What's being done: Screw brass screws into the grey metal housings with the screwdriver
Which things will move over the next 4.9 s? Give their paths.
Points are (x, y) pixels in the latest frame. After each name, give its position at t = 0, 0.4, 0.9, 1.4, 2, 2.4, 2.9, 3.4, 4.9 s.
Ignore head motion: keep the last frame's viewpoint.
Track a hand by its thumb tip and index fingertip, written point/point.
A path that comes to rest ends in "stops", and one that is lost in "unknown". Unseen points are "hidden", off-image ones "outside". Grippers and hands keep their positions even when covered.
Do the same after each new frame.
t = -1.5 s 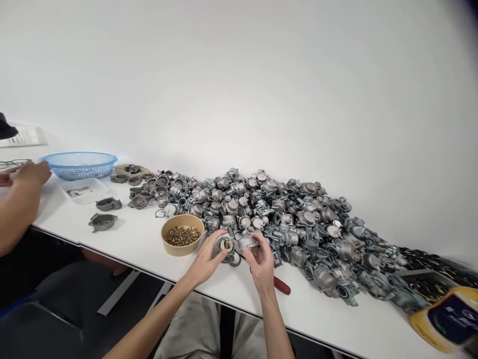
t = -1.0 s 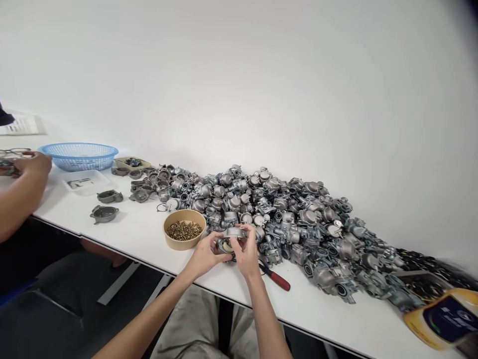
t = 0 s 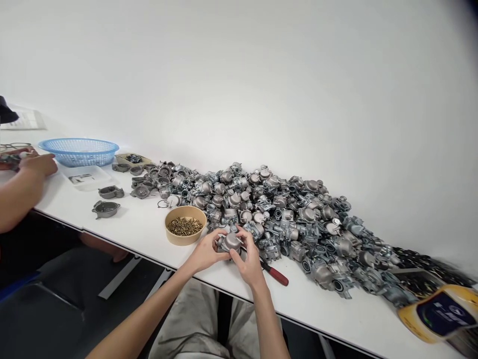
grey metal housing body: (227, 247) (227, 247) (231, 247) (233, 248) (237, 251) stops
small brass screw: hidden hidden hidden hidden (224, 236) (235, 243) (239, 247) (252, 247) (241, 239)
small brass screw: hidden hidden hidden hidden hidden hidden (236, 247) (223, 234) (224, 238)
left hand: (230, 255)/(228, 236) (231, 257)/(228, 236) (188, 232)/(195, 227) (189, 224)/(191, 225) (224, 238)/(225, 233) (235, 245)/(235, 236) (237, 250)/(239, 244) (212, 232)/(224, 234) (221, 238)/(224, 238)
right hand: (233, 249)/(236, 236) (234, 249)/(233, 234) (239, 245)/(239, 230) (243, 242)/(242, 233) (240, 247)/(237, 242) (237, 247)/(233, 246) (240, 246)/(239, 242) (257, 248)/(251, 246) (243, 242)/(241, 238)

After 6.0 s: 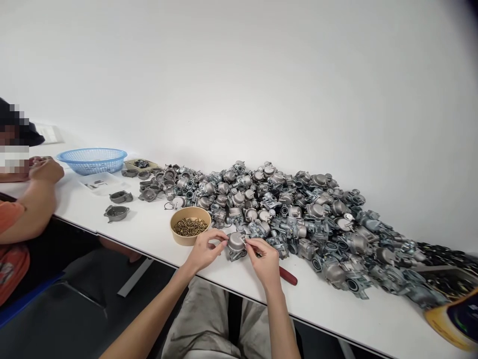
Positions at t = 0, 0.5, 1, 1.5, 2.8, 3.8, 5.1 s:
grey metal housing body: (235, 249) (229, 245) (228, 246) (226, 246) (223, 254) (220, 253) (219, 253)
round silver metal cap: (236, 242) (233, 241) (234, 243) (235, 247) (237, 255) stops
red-handled screwdriver: (280, 271) (280, 271) (274, 266) (289, 262) (274, 275) stops
left hand: (227, 242)/(229, 239) (239, 256)/(233, 231) (240, 257)/(235, 235) (236, 261)/(235, 237) (234, 268)/(240, 244) stops
right hand: (248, 244)/(243, 241) (245, 251)/(239, 246) (278, 268)/(279, 257) (290, 266)/(292, 262) (280, 274)/(281, 274) (277, 270)/(279, 266) (281, 267)/(280, 270)

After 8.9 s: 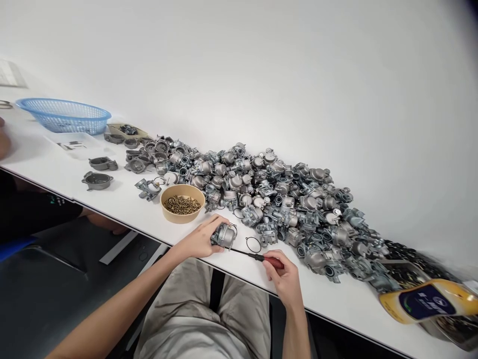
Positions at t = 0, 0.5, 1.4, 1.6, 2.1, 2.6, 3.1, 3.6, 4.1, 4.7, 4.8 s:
red-handled screwdriver: (264, 258) (274, 256) stops
right hand: (265, 260)/(263, 256) (280, 256)/(277, 253) (275, 256)/(271, 251) (274, 259)/(272, 250) (276, 254)/(273, 246) (274, 257)/(274, 246) (276, 259)/(275, 249) (273, 260)/(273, 249) (275, 258)/(277, 243) (272, 259)/(273, 248) (274, 258)/(274, 248)

